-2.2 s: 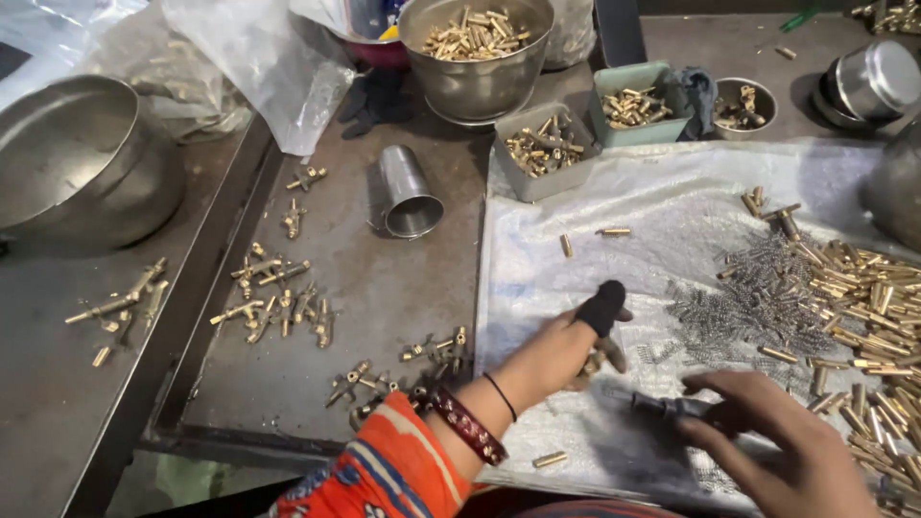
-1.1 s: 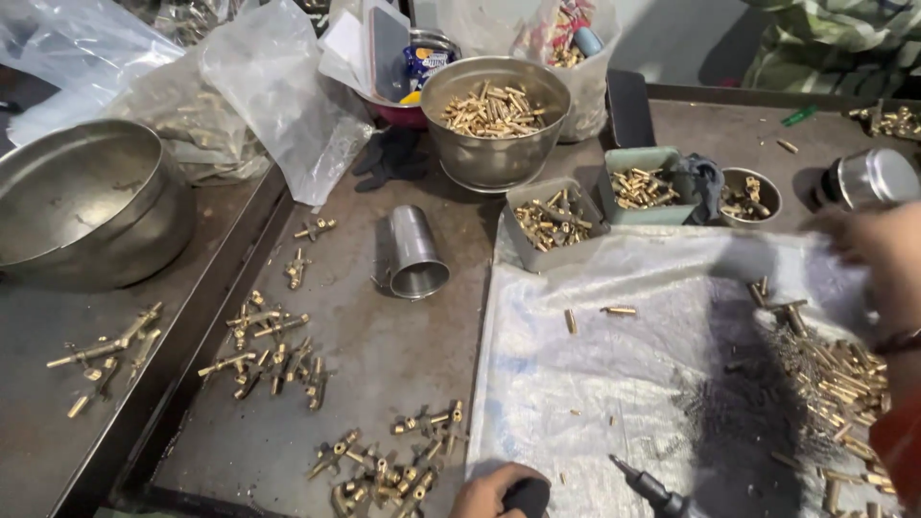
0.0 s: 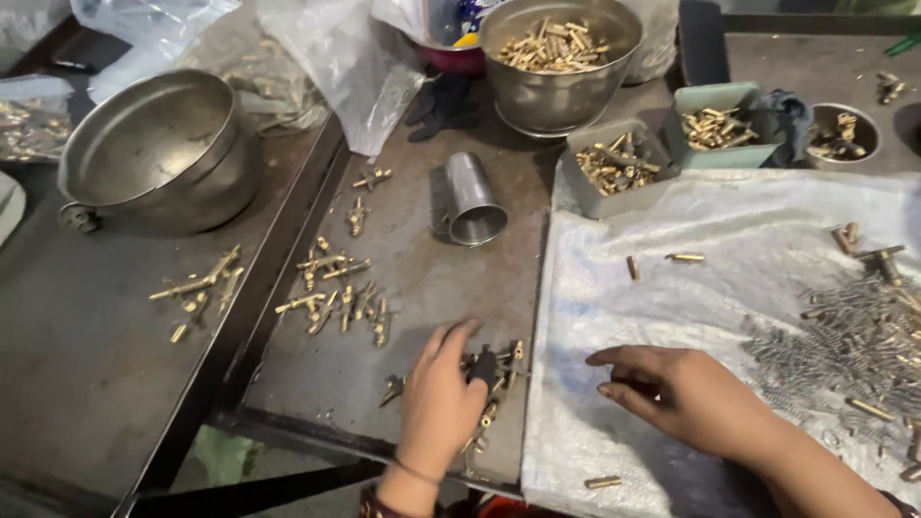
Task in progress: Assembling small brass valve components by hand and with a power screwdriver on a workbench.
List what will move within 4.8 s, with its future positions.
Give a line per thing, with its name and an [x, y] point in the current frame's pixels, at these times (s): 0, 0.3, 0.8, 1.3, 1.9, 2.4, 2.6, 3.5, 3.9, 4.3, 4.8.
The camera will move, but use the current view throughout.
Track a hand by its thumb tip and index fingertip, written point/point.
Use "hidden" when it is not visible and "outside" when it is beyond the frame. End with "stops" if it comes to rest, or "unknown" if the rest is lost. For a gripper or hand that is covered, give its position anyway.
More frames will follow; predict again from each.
brass valve: hidden [472, 341] [581, 396] [600, 395] [607, 399] [577, 390] [462, 332] [324, 256] stops
brass valve: hidden hidden hidden hidden hidden hidden hidden [556, 355] [589, 366] [604, 400] [600, 408]
left hand: [474, 381]/[477, 330] [474, 368]/[475, 339] [565, 425]/[588, 390] [570, 432]/[589, 359] [581, 394]/[603, 415] [568, 405]/[578, 367] [449, 366]/[456, 323] [543, 348]/[571, 332] [588, 397]/[588, 335] [594, 421]/[602, 381] [577, 425]/[603, 384]
right hand: [603, 392]/[591, 354] [606, 427]/[589, 396] [615, 393]/[624, 425] [631, 367]/[643, 414] [631, 388]/[632, 404] [616, 369]/[618, 413] [613, 382]/[618, 419] [598, 414]/[593, 432] [618, 401]/[601, 421] [647, 398]/[630, 404] [631, 395]/[626, 436]

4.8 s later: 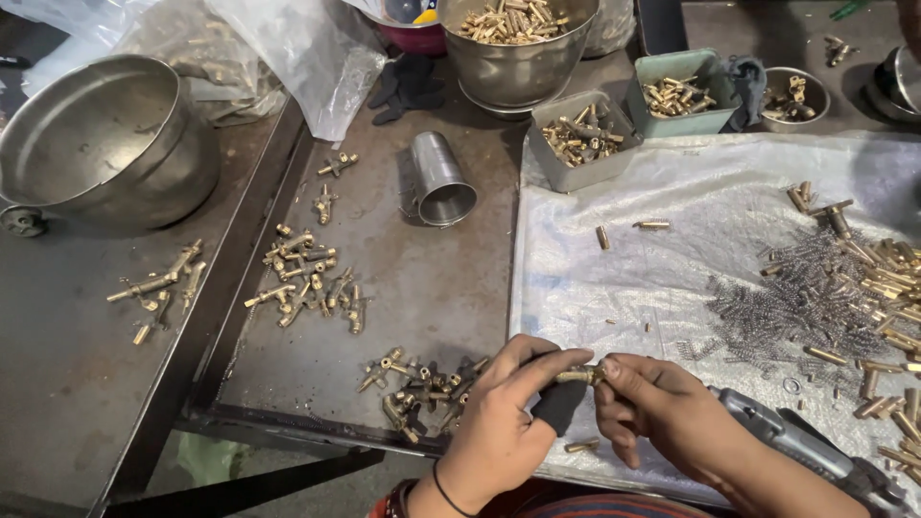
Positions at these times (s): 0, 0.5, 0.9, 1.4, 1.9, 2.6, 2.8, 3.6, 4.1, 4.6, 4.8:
brass valve: [581, 376] [581, 381] [582, 380] [334, 302] [256, 323] stops
brass valve: hidden hidden hidden hidden [369, 373] [575, 386] [570, 386] [583, 391] [581, 394] stops
left hand: [561, 395]/[584, 352] [550, 390]/[573, 375] [567, 405]/[587, 368] [357, 351]/[345, 303] [384, 386]/[372, 349] [557, 401]/[560, 367] [542, 422]/[564, 363] [549, 436]/[566, 378] [558, 420]/[574, 375] [545, 413]/[564, 375] [552, 387]/[572, 392]
right hand: [612, 363]/[609, 404] [598, 394]/[601, 385] [612, 368]/[615, 404] [612, 372]/[609, 401] [595, 396]/[595, 415] [607, 366]/[593, 403] [608, 372]/[611, 408] [606, 373]/[599, 411] [606, 368]/[612, 411] [606, 374]/[605, 410] [601, 387]/[604, 401]

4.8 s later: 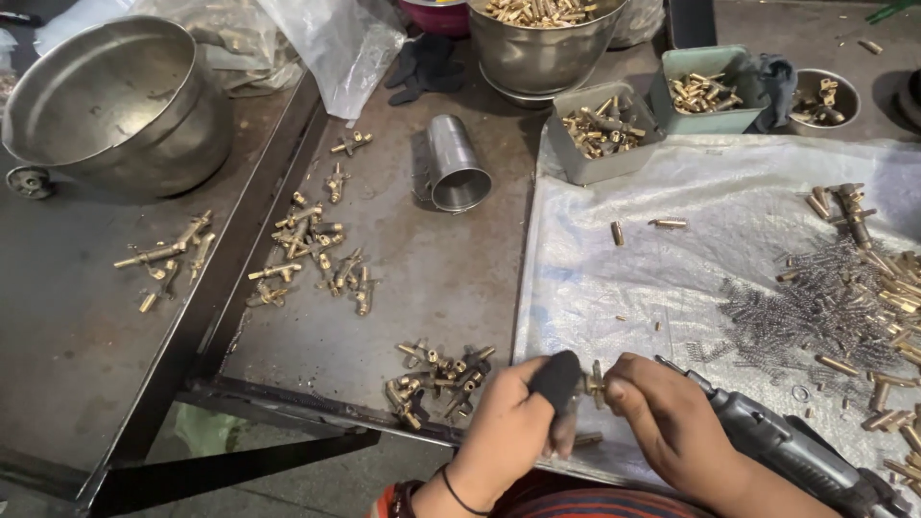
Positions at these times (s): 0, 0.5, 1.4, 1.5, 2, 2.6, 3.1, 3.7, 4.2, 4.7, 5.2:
brass valve: [590, 383] [587, 379] [360, 176] stops
brass valve: hidden hidden [430, 352] [423, 344] [578, 367] [591, 375] [601, 373] [590, 373] [485, 299] [365, 224] [365, 224]
brass valve: hidden hidden hidden hidden hidden hidden hidden hidden hidden [473, 359] [548, 363]
left hand: [563, 379]/[583, 384] [562, 405]/[588, 360] [411, 369]/[425, 336] [408, 358]/[420, 328] [564, 375]/[565, 351] [558, 404]/[587, 356] [576, 407]/[591, 357] [578, 393]/[594, 366] [466, 343]/[467, 295] [463, 384]/[462, 361] [537, 388]/[554, 359]
right hand: [613, 381]/[614, 396] [622, 356]/[627, 403] [608, 373]/[611, 408] [603, 379]/[608, 410] [614, 361]/[606, 402] [626, 354]/[619, 396] [623, 358]/[608, 387] [620, 365]/[629, 392] [617, 356]/[614, 390] [607, 373]/[608, 398] [605, 373]/[597, 387]

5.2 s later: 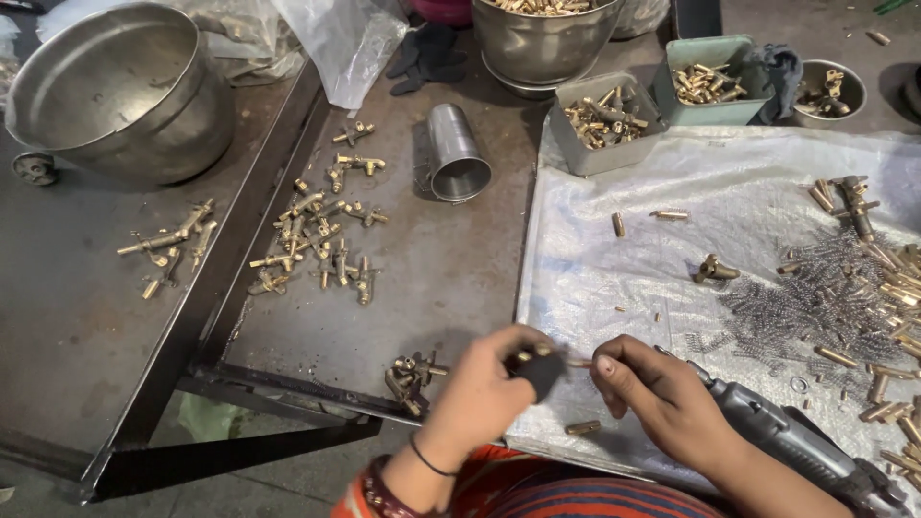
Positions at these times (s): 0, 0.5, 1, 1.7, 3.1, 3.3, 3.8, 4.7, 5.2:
brass valve: [547, 355] [583, 356] [597, 360] [603, 362] [586, 360] [584, 361] [479, 300] [329, 198] [329, 198]
brass valve: hidden hidden hidden hidden hidden hidden hidden [431, 341] [539, 365]
left hand: [535, 380]/[552, 352] [567, 382]/[579, 325] [576, 389]/[573, 359] [566, 387]/[568, 375] [569, 387]/[582, 365] [570, 385]/[573, 354] [469, 342]/[484, 313] [416, 359]/[422, 318] [500, 365]/[519, 352]
right hand: [604, 366]/[596, 380] [620, 356]/[615, 396] [635, 351]/[628, 390] [634, 357]/[631, 393] [621, 361]/[620, 365] [621, 351]/[629, 392] [611, 353]/[606, 386] [592, 391]/[595, 405] [589, 384]/[584, 370]

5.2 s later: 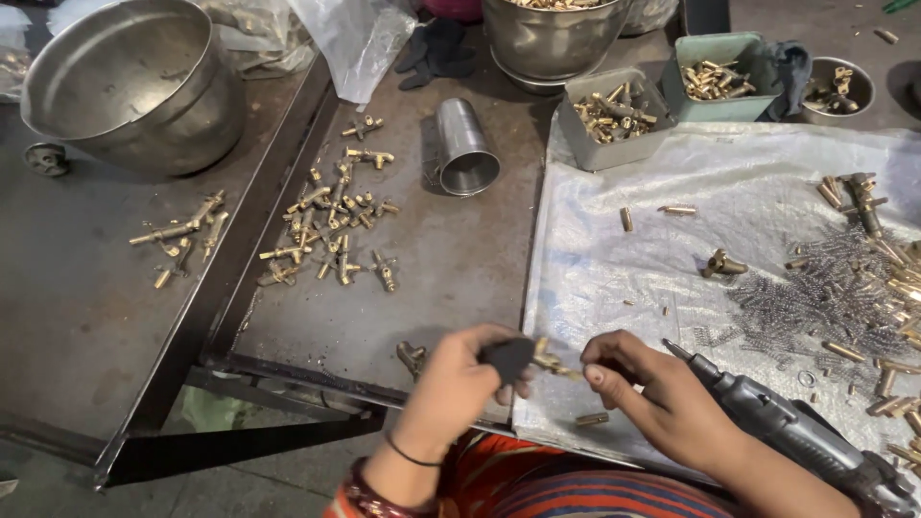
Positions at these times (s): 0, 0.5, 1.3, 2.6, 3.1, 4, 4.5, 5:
brass valve: [544, 358] [574, 361] [576, 355] [539, 352] [287, 262] stops
brass valve: [412, 358] [412, 358] [412, 358] [412, 358] [396, 360] [584, 357] [577, 369] [587, 364]
left hand: [505, 358]/[524, 345] [543, 362]/[566, 367] [534, 387]/[564, 326] [534, 361]/[544, 330] [399, 360]/[386, 346] [582, 380]/[593, 329] [572, 394]/[580, 353] [556, 392]/[574, 344]
right hand: [594, 377]/[588, 363] [599, 380]/[598, 377] [621, 349]/[616, 393] [608, 352]/[605, 389] [592, 377]/[588, 390] [593, 392]/[577, 400] [616, 362]/[612, 407] [619, 353]/[616, 396]

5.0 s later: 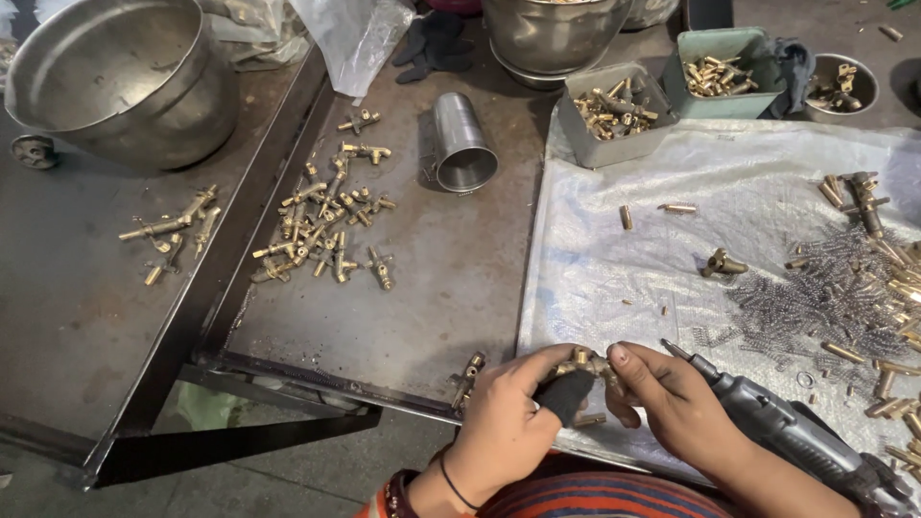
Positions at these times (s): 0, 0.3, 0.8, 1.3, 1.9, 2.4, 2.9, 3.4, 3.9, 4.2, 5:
brass valve: [587, 366] [582, 362] [585, 363] [589, 363] [433, 326] [318, 299] stops
brass valve: [468, 380] [468, 380] [468, 380] [468, 380] [468, 380] [501, 363] [588, 355] [588, 360] [585, 356] [578, 355] [368, 218]
left hand: [555, 394]/[574, 346] [576, 382]/[578, 321] [576, 388]/[590, 333] [570, 373]/[593, 351] [386, 279]/[377, 219] [496, 359]/[492, 339] [554, 375]/[571, 319] [545, 383]/[580, 324] [558, 360]/[575, 357] [567, 367]/[578, 335] [474, 314]/[487, 274]
right hand: [620, 354]/[616, 398] [621, 349]/[628, 399] [621, 351]/[621, 397] [618, 358]/[626, 395] [619, 349]/[622, 390] [602, 363]/[606, 397] [622, 351]/[613, 393] [618, 364]/[614, 406] [608, 375]/[605, 365] [615, 364]/[615, 377] [724, 283]/[713, 245]

